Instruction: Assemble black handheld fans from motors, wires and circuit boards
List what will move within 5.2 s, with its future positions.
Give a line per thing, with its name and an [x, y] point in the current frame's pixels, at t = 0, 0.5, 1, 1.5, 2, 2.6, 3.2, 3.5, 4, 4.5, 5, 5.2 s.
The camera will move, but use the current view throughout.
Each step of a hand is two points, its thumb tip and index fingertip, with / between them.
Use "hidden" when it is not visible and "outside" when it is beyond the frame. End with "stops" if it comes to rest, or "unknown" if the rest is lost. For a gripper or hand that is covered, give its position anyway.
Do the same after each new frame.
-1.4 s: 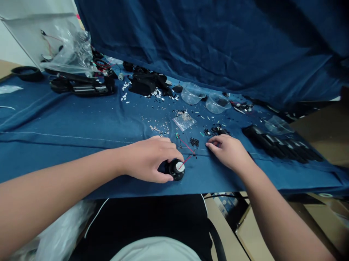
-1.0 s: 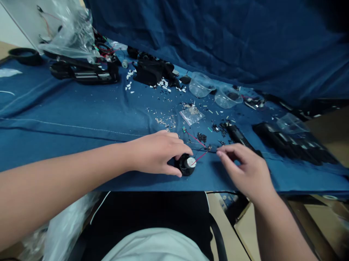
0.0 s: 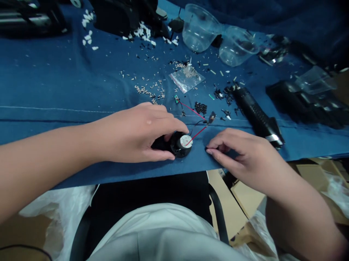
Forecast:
tiny black switch piece: [207, 149] [185, 156] hidden hidden hidden hidden hidden hidden hidden hidden hidden hidden
left hand: [172, 157]/[186, 139] [170, 155]/[185, 140] [172, 155]/[183, 142] [173, 155]/[181, 142] [173, 155]/[181, 142] [170, 156]/[184, 139] [170, 156]/[182, 140] [170, 157]/[182, 139] [171, 156]/[182, 140] [171, 156]/[180, 142] [178, 155]/[173, 151] [178, 151]/[175, 151]
right hand: [211, 150]/[210, 152] [188, 161]/[187, 160] [182, 159]/[180, 157] [183, 158]/[182, 156] [182, 159]/[181, 156] [225, 137]/[220, 122] [208, 118]/[194, 120] [204, 120]/[198, 120] [217, 154]/[206, 155] [197, 155]/[192, 153] [191, 151]/[192, 150] [192, 151]/[193, 151]

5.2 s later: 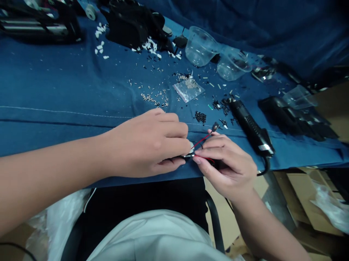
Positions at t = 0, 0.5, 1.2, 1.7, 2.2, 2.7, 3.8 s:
right hand: [194, 157]/[195, 156] [198, 158]/[194, 156] [195, 160]/[192, 156] [192, 163]/[191, 159] [192, 162]/[191, 159] [197, 144]/[193, 148] [252, 131]/[258, 123]

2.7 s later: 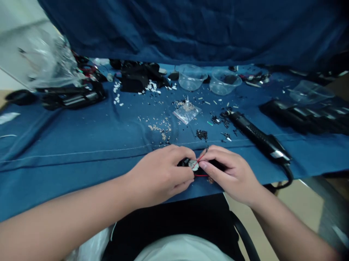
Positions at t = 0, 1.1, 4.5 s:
right hand: [200, 162]/[197, 166] [256, 140]/[261, 130] unknown

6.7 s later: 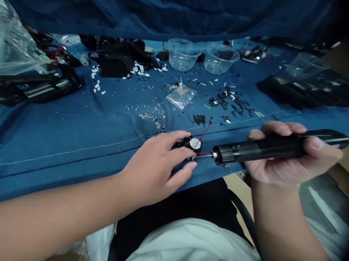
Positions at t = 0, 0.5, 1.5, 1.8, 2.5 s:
black electric screwdriver: [278, 147] [274, 148] [272, 148] stops
right hand: [327, 141]/[293, 133] [323, 139]/[295, 132] [336, 138]/[298, 134] [335, 138]/[297, 133] [326, 137]/[293, 131]

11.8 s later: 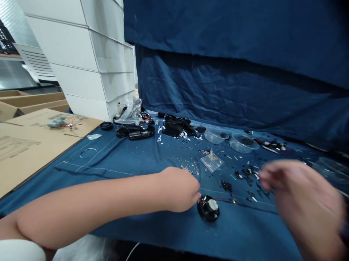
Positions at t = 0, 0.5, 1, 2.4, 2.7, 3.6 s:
black fan motor assembly with red wires: [209, 208] [217, 215] [217, 217] stops
black plastic fan handle shell: hidden [171, 129] [228, 162] [246, 223] [240, 223] [241, 224]
left hand: [197, 198]/[188, 202] [231, 245]/[214, 207] [220, 231]/[215, 209] [216, 220]/[213, 209] [216, 220]/[211, 209] [213, 220]/[209, 211]
right hand: [281, 166]/[245, 167] [169, 132]/[172, 129] [233, 159]/[228, 154] [241, 238]/[227, 201] [233, 236]/[218, 202] [231, 236]/[219, 205]

